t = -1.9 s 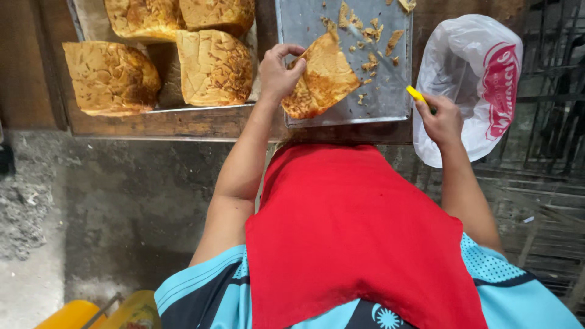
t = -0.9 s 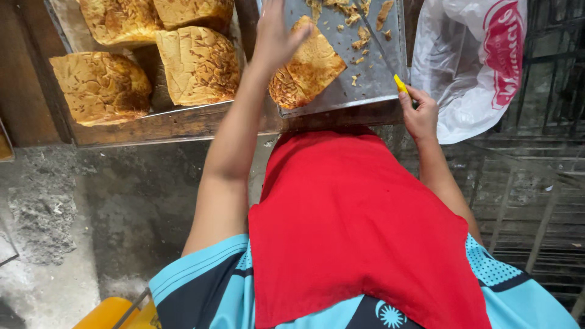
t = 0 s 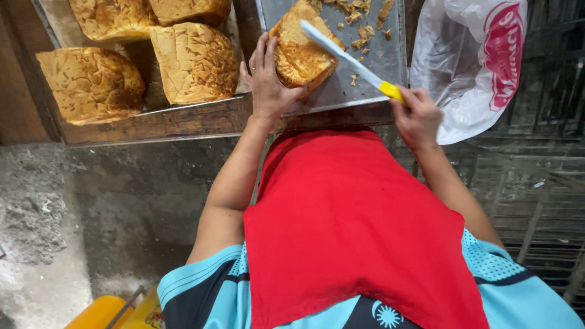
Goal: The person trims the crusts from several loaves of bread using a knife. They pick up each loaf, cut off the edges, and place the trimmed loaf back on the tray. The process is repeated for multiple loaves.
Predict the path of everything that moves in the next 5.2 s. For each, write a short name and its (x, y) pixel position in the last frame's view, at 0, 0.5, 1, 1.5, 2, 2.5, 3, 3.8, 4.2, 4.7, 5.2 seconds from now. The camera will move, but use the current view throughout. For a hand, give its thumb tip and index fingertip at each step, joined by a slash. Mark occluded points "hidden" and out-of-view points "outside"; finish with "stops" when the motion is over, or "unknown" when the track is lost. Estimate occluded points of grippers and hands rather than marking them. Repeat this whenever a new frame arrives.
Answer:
knife with yellow and green handle: (369, 77) (362, 77) (352, 65) (350, 60) (374, 71) (351, 19) outside (359, 2) (340, 0) (316, 42) (345, 46)
golden bread loaf: (304, 48) (308, 49) (306, 51) (307, 54) (311, 50) (296, 68) (308, 70) (304, 51) (294, 64) (300, 60) (308, 63)
left hand: (308, 86)/(273, 39) (311, 89)/(276, 41) (313, 91)/(277, 46) (311, 95)/(277, 50) (322, 85)/(299, 42) (332, 47)/(333, 46) unknown
right hand: (390, 98)/(395, 86) (383, 97)/(388, 84) (378, 90)/(382, 79) (374, 86)/(378, 75) (379, 90)/(379, 84) (341, 46)/(342, 48) (366, 33)/(367, 21) (346, 25)/(343, 22) (347, 10)/(332, 23) (346, 60)/(352, 45) (374, 65)/(382, 50)

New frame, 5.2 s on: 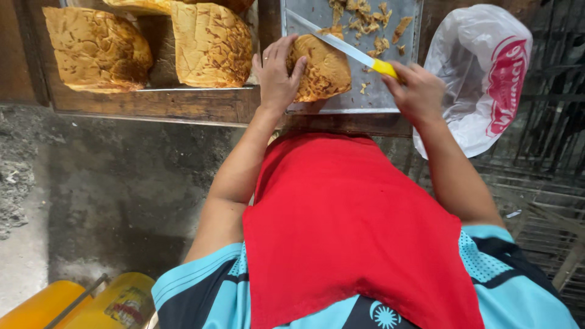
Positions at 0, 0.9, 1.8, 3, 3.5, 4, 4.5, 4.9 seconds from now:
knife with yellow and green handle: (358, 56) (359, 55) (326, 5) (376, 70) (377, 78) (376, 75) (391, 84) (362, 57)
golden bread loaf: (320, 67) (320, 70) (315, 68) (310, 37) (309, 44) (307, 43) (306, 46) (316, 53)
left hand: (306, 59)/(294, 37) (304, 62)/(296, 42) (313, 108)/(286, 49) (311, 60)/(278, 12) (307, 67)/(278, 20) (304, 70)/(277, 25) (302, 77)/(274, 30) (315, 95)/(300, 14)
right hand: (383, 79)/(392, 65) (385, 79)/(394, 69) (335, 31)/(344, 29) (395, 92)/(402, 85) (390, 95)/(396, 89) (388, 94)/(394, 88) (396, 102)/(398, 100) (364, 80)/(371, 69)

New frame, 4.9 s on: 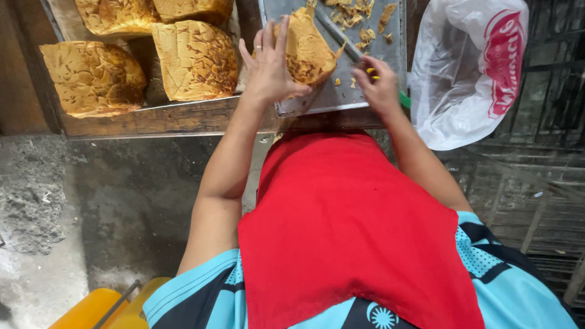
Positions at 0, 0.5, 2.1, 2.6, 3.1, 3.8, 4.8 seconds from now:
knife with yellow and green handle: (351, 49) (363, 56) stops
golden bread loaf: (304, 50) (284, 88) (80, 8) (70, 4) (41, 12) (36, 23) (36, 23)
golden bread loaf: (93, 79) (93, 79) (93, 79) (93, 79) (93, 79) (129, 72) (103, 74)
left hand: (307, 93)/(281, 15) (296, 135)/(251, 96) (49, 30)/(22, 7) (73, 36)/(87, 26) (108, 61)/(100, 48) (125, 75)/(131, 70) (122, 108)/(107, 92)
right hand: (356, 72)/(364, 60) (320, 107)/(320, 103) unknown

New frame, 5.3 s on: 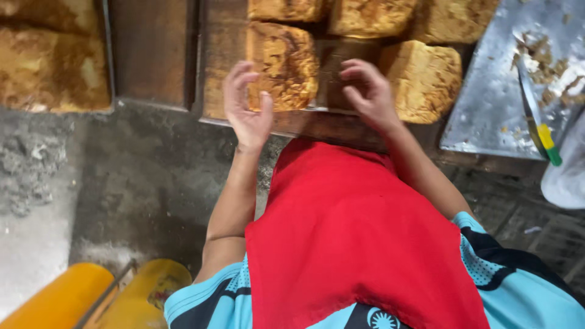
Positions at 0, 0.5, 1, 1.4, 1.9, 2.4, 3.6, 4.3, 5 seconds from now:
golden bread loaf: (373, 16) (373, 16) (352, 16) (354, 31) (353, 31) outside stops
paper-lined baking tray of separated loaves: (352, 44) (352, 44) (352, 44) (352, 44) (352, 44) (352, 44) (343, 30) outside outside
left hand: (265, 94)/(257, 74) (360, 77)/(339, 40) (354, 9)/outside (338, 58)/(316, 32) (340, 87)/(319, 53) (227, 61)/(216, 47) (270, 114)/(249, 92) (189, 102)/(175, 81) (116, 130)/(110, 123)
right hand: (350, 90)/(348, 80) (428, 57)/(435, 36) outside (365, 54)/outside (376, 81)/(396, 37) (443, 105)/(448, 95) (398, 93)/(406, 80) (320, 35)/(343, 20) (268, 65)/(269, 52)

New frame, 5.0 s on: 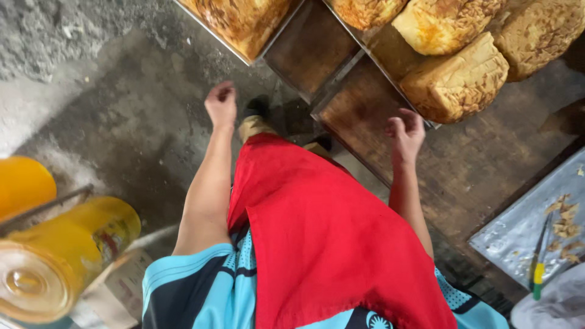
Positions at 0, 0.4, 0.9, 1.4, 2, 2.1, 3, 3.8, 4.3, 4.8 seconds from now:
golden bread loaf: (366, 9) (366, 9) (366, 9) hidden hidden hidden hidden (346, 9) (317, 17) (241, 22)
golden bread loaf: (446, 22) (446, 22) hidden hidden hidden hidden hidden hidden hidden (310, 73)
paper-lined baking tray of separated loaves: (443, 38) (443, 38) (443, 38) (443, 38) hidden hidden hidden (388, 62) (365, 71) (305, 83)
baking tray of six joined loaves: (242, 20) (242, 20) outside outside (254, 78) (272, 98) (399, 209) (419, 223) (426, 225) (434, 226)
left hand: (232, 81)/(232, 73) outside outside outside (152, 70)/(155, 67) (171, 88)/(171, 85) (302, 164)/(307, 168) (382, 47)/(380, 51) (340, 41)/(332, 40) (240, 63)/(238, 62)
right hand: (395, 113)/(401, 104) (288, 76)/(296, 64) (263, 54)/(270, 51) (247, 85)/(252, 83) (284, 170)/(288, 164) (296, 182)/(300, 177) (340, 220)/(350, 214) (380, 237)/(384, 227) (395, 244)/(397, 235) (389, 242)/(401, 234)

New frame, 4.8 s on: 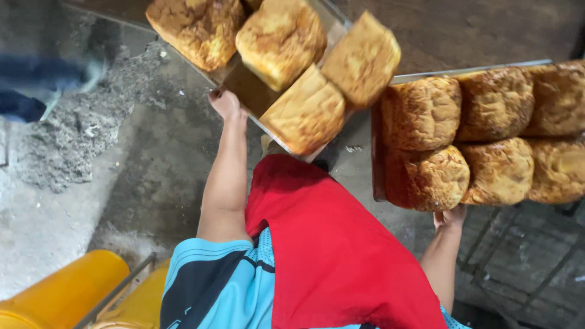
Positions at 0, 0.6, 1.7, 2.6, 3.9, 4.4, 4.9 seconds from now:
golden bread loaf: (197, 27) (137, 81) (117, 98) (272, 206) hidden hidden hidden
golden bread loaf: (280, 41) (221, 76) (183, 75) (297, 170) hidden hidden hidden
paper-lined baking tray of separated loaves: (279, 53) (221, 87) (189, 73) (312, 167) hidden hidden hidden
baking tray of six joined loaves: (489, 137) (489, 137) (463, 159) (457, 136) stops
left hand: (218, 72)/(216, 73) (176, 120)/(178, 122) (153, 125)/(156, 132) (435, 194)/(442, 185) (515, 225)/(524, 220) (508, 218)/(513, 215) (496, 212)/(500, 211)
right hand: (447, 181)/(458, 168) (448, 180)/(454, 168) (422, 194)/(428, 187) (441, 220)/(446, 205) outside outside unknown

